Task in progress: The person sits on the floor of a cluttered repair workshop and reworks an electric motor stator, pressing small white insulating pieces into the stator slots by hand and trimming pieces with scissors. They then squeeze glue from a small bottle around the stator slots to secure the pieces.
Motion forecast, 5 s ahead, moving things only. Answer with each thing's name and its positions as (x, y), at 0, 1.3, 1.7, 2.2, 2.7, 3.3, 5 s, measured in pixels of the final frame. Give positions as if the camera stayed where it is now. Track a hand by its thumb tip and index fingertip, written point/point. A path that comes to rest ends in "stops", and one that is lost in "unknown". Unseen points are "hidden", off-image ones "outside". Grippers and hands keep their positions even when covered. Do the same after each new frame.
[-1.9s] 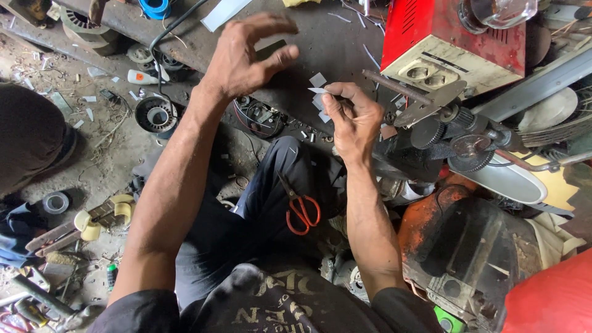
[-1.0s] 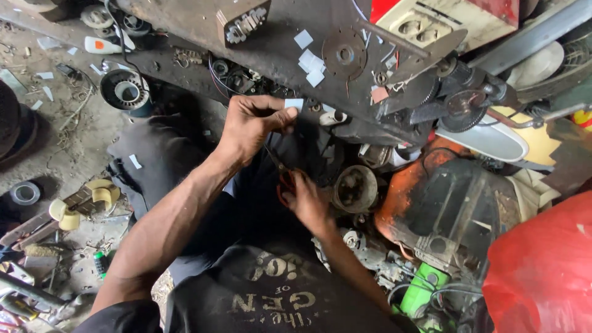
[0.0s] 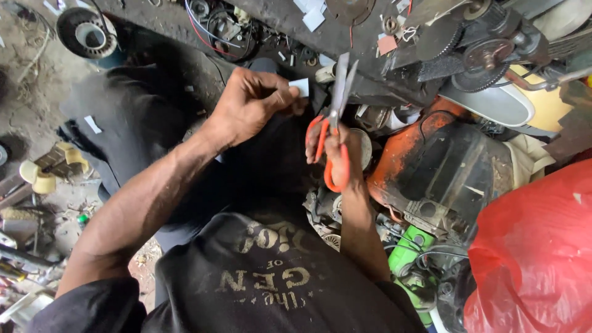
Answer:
orange-handled scissors: (333, 130) (310, 142) (310, 143) (310, 142) (277, 156) (269, 155) (269, 155)
small white insulating piece: (299, 88) (299, 89) (298, 90) (299, 93) (286, 81) (301, 104) hidden
left hand: (301, 89)/(300, 107) (300, 88)/(303, 99) (300, 89)/(302, 100) (302, 95)/(304, 106) (279, 77)/(282, 98) (297, 98)/(293, 93) outside
right hand: (325, 130)/(311, 142) (299, 146)/(294, 155) (298, 147)/(294, 157) (299, 147)/(295, 158) (272, 176)/(283, 163) (309, 100)/(309, 97) outside

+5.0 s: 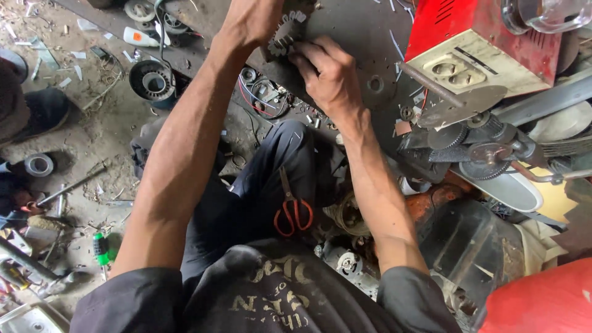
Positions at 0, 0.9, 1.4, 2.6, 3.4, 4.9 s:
slotted metal motor stator: (285, 39) (280, 36) (285, 32) (295, 85) (298, 27) (296, 55)
small white insulating piece: hidden hidden hidden hidden (342, 57) (321, 120)
left hand: (287, 7)/(287, 1) (277, 17)/(288, 17) (299, 9)/(314, 11) (304, 51)/(324, 70) (331, 32)/(321, 32) (330, 126)/(327, 125)
right hand: (295, 54)/(296, 47) (292, 53)/(299, 53) (294, 58)/(310, 44) (290, 105)/(320, 69) (344, 64)/(345, 50) (326, 130)/(343, 123)

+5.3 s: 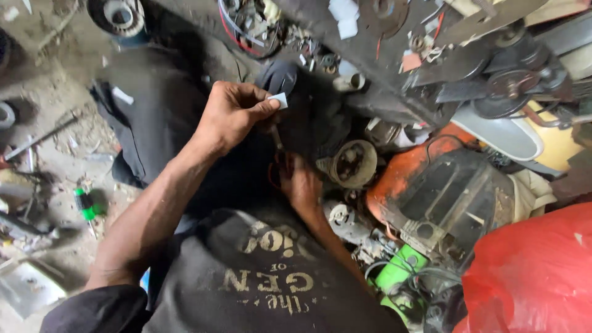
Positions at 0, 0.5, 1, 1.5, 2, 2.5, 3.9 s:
orange-handled scissors: (280, 159) (304, 155) (293, 159) (292, 158) (291, 158) (292, 159) (278, 156)
small white insulating piece: (278, 101) (278, 115) (275, 115) (275, 115) (275, 115) (273, 115) (281, 122)
left hand: (281, 103)/(279, 109) (280, 111)/(278, 116) (275, 112)/(275, 118) (275, 113)/(274, 119) (274, 113)/(274, 120) (274, 113)/(273, 120) (284, 125)/(284, 125)
right hand: (280, 171)/(292, 160) (301, 157)/(290, 164) (291, 163)/(283, 173) (290, 161)/(284, 175) (288, 162)/(284, 176) (286, 162)/(291, 180) (283, 129)/(284, 121)

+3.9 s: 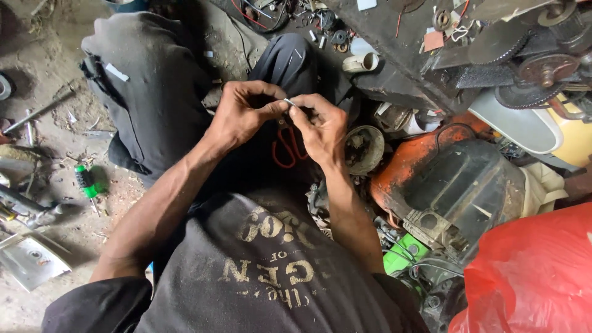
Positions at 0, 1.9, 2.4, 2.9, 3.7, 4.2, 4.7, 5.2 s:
right hand: (290, 109)/(291, 101) outside outside outside (278, 0)/(311, 14) outside outside outside

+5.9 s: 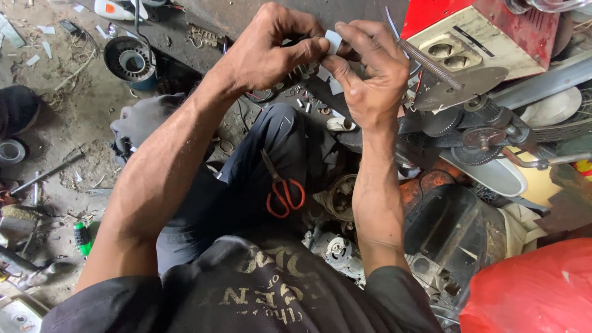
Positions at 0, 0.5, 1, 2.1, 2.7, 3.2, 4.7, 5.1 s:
slotted metal motor stator: (298, 63) (294, 46) (296, 53) (301, 83) (302, 104) (290, 46) (290, 68) (295, 68)
small white insulating piece: (332, 42) (304, 77) hidden hidden hidden hidden hidden hidden
left hand: (328, 40)/(306, 61) outside/(320, 21) (291, 5)/(322, 34) (277, 59)/(331, 82) (276, 109)/(334, 105) (287, 10)/(316, 38) outside/(321, 53) (311, 14)/(321, 60)
right hand: (325, 53)/(338, 27) (303, 83)/(307, 70) (301, 75)/(306, 75) (294, 109)/(313, 65) (293, 122)/(319, 80) (311, 85)/(329, 61) (297, 105)/(301, 93) (302, 90)/(307, 94)

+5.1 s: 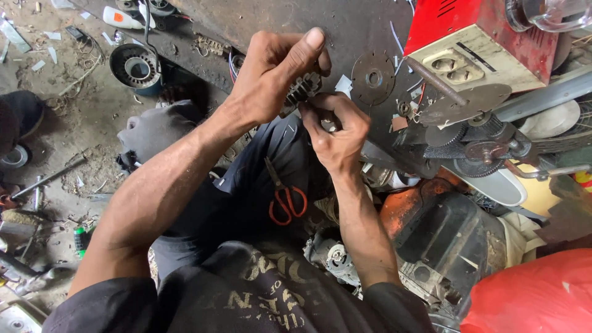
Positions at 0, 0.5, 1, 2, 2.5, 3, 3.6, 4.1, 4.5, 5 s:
slotted metal motor stator: (302, 85) (298, 84) (296, 84) (300, 102) (301, 108) (305, 112) (308, 111) (300, 72) (293, 65) (306, 97)
small white insulating piece: hidden hidden hidden hidden hidden hidden hidden hidden (358, 101) (340, 84)
left hand: (319, 36)/(326, 77) (307, 25)/(321, 72) (302, 16)/(321, 73) (294, 30)/(335, 95) (302, 72)/(339, 107) (307, 109)/(333, 127) (312, 102)/(329, 124) (311, 27)/(323, 66) (337, 57)/(324, 75) (343, 81)/(344, 96)
right hand: (306, 104)/(311, 108) (293, 109)/(300, 105) (302, 109)/(301, 107) (301, 133)/(346, 74) (300, 132)/(337, 85) (301, 134)/(333, 95) (297, 124)/(320, 127) (337, 109)/(349, 91) (360, 109)/(361, 105) (329, 103)/(351, 79)

